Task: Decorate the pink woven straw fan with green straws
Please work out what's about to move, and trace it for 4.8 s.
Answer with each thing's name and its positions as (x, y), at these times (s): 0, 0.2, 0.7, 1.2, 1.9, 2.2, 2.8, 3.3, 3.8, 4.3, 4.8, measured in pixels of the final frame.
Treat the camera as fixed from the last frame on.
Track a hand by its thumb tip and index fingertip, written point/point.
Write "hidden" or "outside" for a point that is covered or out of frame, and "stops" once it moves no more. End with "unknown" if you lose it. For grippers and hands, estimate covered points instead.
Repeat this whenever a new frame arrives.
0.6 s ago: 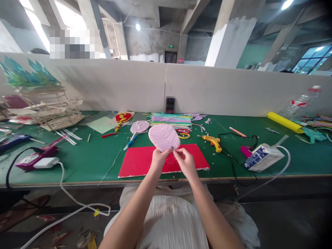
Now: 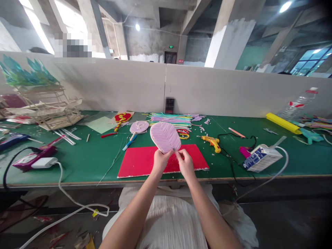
right hand: (177, 152)/(177, 156) (176, 152)/(178, 157) (175, 151)/(177, 156) (176, 153)/(178, 156) (177, 155)/(178, 157) (175, 154)/(177, 157) (172, 155)/(173, 158) (172, 155)/(170, 157) stops

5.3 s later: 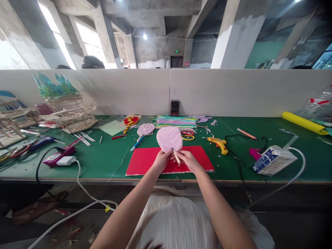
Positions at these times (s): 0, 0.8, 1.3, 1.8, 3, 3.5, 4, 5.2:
large pink woven fan with cream handle: (170, 140) (175, 140) (179, 143) (171, 135) (169, 138) (170, 144) (169, 144) (172, 141)
left hand: (173, 149)/(173, 148) (175, 152)/(176, 149) (174, 150)/(175, 150) (166, 141)/(166, 137) (166, 142)/(166, 140) (167, 145)/(166, 146) (166, 145)/(166, 145) (168, 144)/(168, 141)
right hand: (176, 152)/(173, 154) (181, 147)/(183, 153) (185, 145)/(185, 152) (183, 135)/(181, 135) (181, 150)/(181, 144) (184, 149)/(181, 146) (190, 142)/(185, 142) (185, 135)/(180, 137)

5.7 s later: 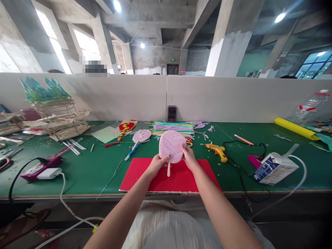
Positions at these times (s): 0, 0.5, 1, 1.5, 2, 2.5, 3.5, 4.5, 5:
large pink woven fan with cream handle: (172, 147) (157, 141) (159, 139) (160, 140) (158, 141) (155, 141) (159, 142) (160, 143) (159, 141)
left hand: (171, 156)/(169, 157) (162, 150)/(160, 148) (164, 151)/(162, 149) (165, 152)/(163, 150) (163, 151)/(161, 149) (162, 150)/(160, 147) (165, 151)/(164, 148) stops
right hand: (181, 144)/(178, 146) (171, 151)/(171, 157) (168, 155)/(167, 158) (170, 155)/(169, 158) (169, 155)/(168, 158) (175, 148)/(173, 148) (177, 145)/(178, 146) (169, 155)/(170, 149) (169, 155)/(170, 151)

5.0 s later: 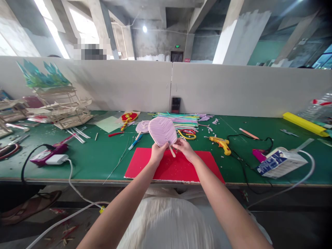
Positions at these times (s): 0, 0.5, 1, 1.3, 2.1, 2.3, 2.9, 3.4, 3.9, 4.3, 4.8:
large pink woven fan with cream handle: (163, 131) (169, 132) (163, 134) (164, 133) (164, 134) (163, 135) (165, 134) (165, 134) (164, 135) (163, 134) (173, 136)
left hand: (170, 143)/(168, 141) (171, 146)/(169, 148) (169, 142)/(168, 140) (171, 142)/(170, 141) (170, 143)/(168, 141) (168, 142)/(167, 141) (170, 143)/(169, 143) (171, 144)/(170, 143) (170, 143)/(169, 143) (169, 142)/(168, 142) (176, 148)/(174, 147)
right hand: (173, 146)/(174, 142) (174, 147)/(173, 147) (174, 143)/(173, 143) (173, 144)/(174, 144) (172, 145)/(171, 143) (172, 146)/(171, 144) (172, 145)/(172, 143) (173, 145)/(171, 143) (172, 146)/(171, 147) (180, 137)/(178, 141) (188, 133)/(184, 132)

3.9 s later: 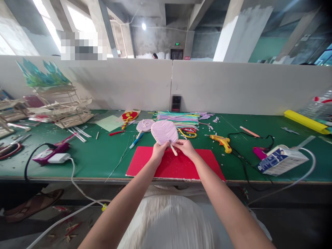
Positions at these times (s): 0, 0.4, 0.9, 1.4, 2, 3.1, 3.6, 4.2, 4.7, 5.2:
large pink woven fan with cream handle: (164, 133) (164, 133) (174, 135) (178, 140) (171, 134) (171, 138) (174, 138) stops
left hand: (171, 141)/(170, 142) (170, 141)/(169, 140) (177, 146)/(175, 145) (176, 146)/(177, 145) (171, 140)/(170, 134) (170, 142)/(166, 139) (161, 136)/(165, 137) (158, 136)/(161, 140) stops
right hand: (173, 144)/(172, 145) (181, 135)/(179, 140) (189, 131)/(185, 130) (186, 133)/(182, 132) (180, 137)/(179, 134) (180, 141)/(185, 128) (184, 135)/(183, 135) stops

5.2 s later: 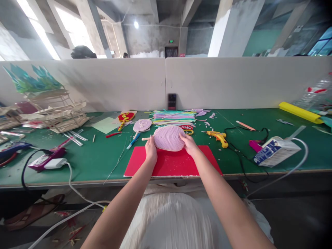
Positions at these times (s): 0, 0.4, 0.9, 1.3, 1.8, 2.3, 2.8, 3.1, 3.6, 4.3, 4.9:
left hand: (152, 136)/(156, 138) (151, 136)/(155, 140) (151, 136)/(154, 140) (151, 136)/(154, 140) (152, 136)/(154, 140) (151, 136)/(155, 140) (152, 135)/(156, 140) (153, 135)/(157, 139) (157, 134)/(158, 135) (165, 138)/(164, 136) (169, 141)/(166, 137)

